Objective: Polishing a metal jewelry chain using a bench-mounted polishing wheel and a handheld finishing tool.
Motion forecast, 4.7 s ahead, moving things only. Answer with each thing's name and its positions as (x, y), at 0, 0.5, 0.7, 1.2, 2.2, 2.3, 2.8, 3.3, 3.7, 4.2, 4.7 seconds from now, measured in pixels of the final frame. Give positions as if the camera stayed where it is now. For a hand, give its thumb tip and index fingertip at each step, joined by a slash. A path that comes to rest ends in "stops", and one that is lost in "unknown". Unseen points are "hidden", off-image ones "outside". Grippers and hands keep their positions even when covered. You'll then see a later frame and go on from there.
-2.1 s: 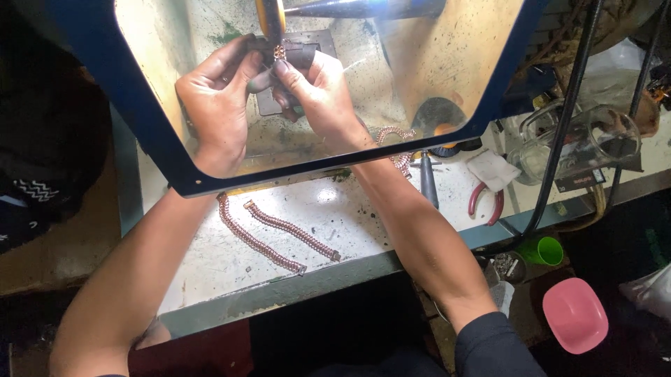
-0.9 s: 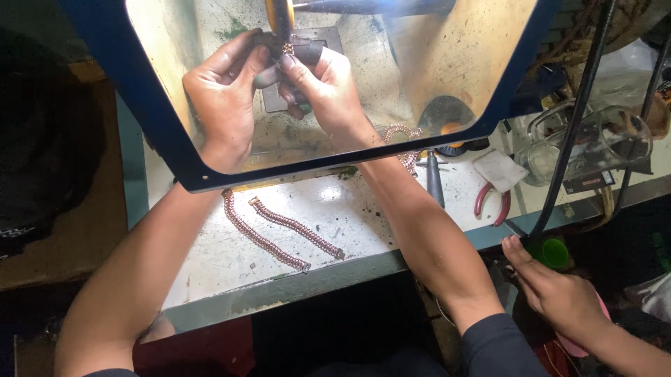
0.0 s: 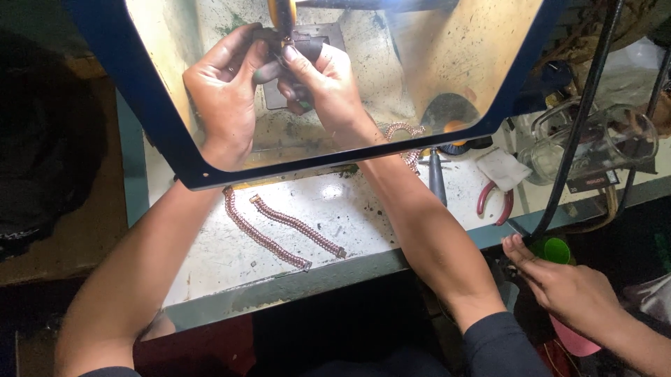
left hand: (266, 40)/(259, 21) (268, 42)/(259, 21) (268, 43)/(258, 22) (265, 45)/(255, 20) (263, 43)/(254, 22) (262, 44)/(253, 20) (270, 46)/(261, 22) (266, 45)/(257, 23) (264, 45)/(257, 23) (266, 57)/(257, 36) (274, 46)/(260, 25)
right hand: (285, 51)/(276, 58) (284, 49)/(284, 72) (286, 49)/(294, 69) (287, 49)/(299, 69) (278, 51)/(285, 66) (279, 52)/(288, 69) (282, 55)/(286, 66) (279, 56)/(283, 67) (277, 57)/(274, 62) (280, 67)/(273, 60) (286, 54)/(297, 71)

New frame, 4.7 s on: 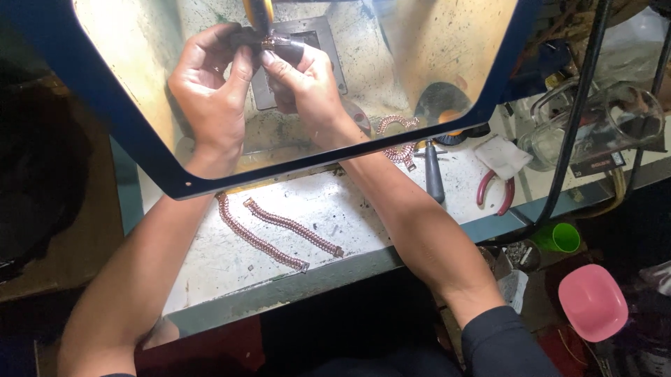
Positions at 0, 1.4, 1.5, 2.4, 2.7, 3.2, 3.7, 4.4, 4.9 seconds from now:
rose-gold link bracelet: (267, 44) (256, 57) (256, 57) (272, 39) (265, 34) (257, 32) (249, 40) (272, 44) (268, 48)
left hand: (251, 46)/(234, 26) (254, 68)/(250, 51) (255, 69)/(249, 49) (257, 47)/(247, 31) (245, 39)/(237, 25) (237, 38)/(228, 23) (225, 41)/(221, 24) (240, 42)/(251, 32) (253, 51)/(250, 28)
right hand: (263, 54)/(277, 70) (260, 92)/(258, 85) (263, 88)/(264, 88) (288, 38)/(304, 57) (285, 41)/(298, 54) (277, 46)/(294, 59) (271, 53)/(289, 69) (269, 54)/(265, 57) (266, 56)/(260, 49)

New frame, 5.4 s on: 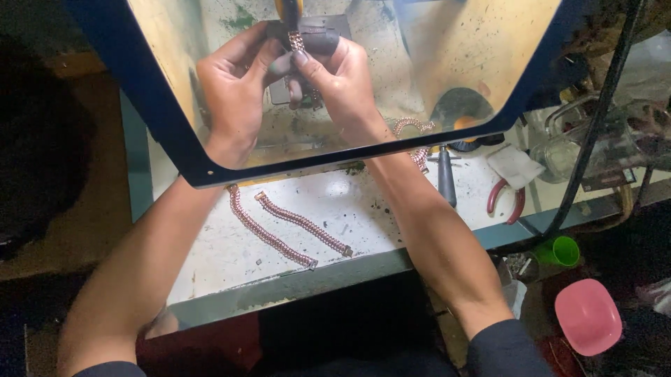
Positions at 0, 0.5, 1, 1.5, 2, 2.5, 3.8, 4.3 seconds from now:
right hand: (293, 53)/(286, 46) (292, 53)/(285, 43) (291, 53)/(283, 48) (290, 58)/(283, 48) (292, 45)/(279, 52) (292, 42)/(286, 54) (292, 46)/(308, 68) (289, 38)/(308, 68)

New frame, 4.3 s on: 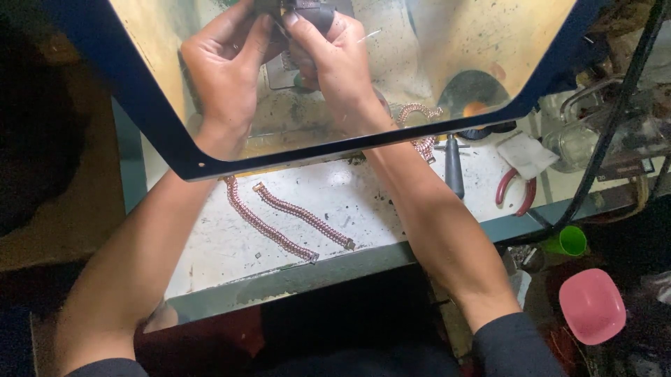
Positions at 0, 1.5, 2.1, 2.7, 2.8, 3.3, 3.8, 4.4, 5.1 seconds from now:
rose-gold link bracelet: (287, 8) (287, 13) (292, 97) (357, 177) (359, 182) (350, 183) (342, 189) (331, 185) (323, 205)
rose-gold link bracelet: (424, 145) (424, 145) (424, 145) (424, 145) (424, 145) (424, 145) (424, 145) (424, 145) (390, 144)
left hand: (273, 21)/outside (274, 22)/outside (280, 50)/(272, 33) (321, 121)/(325, 99) (320, 131)/(321, 117) (318, 154)/(317, 153) (308, 168)/(312, 151) (292, 176)/(284, 162) (313, 125)/(285, 127)
right hand: (285, 13)/(307, 47) (288, 17)/(308, 46) (311, 133)/(333, 142) (389, 222)/(375, 226) (396, 229)/(394, 238) (397, 226)/(399, 204) (390, 226)/(391, 191) (347, 220)/(354, 181) (396, 147)/(407, 147)

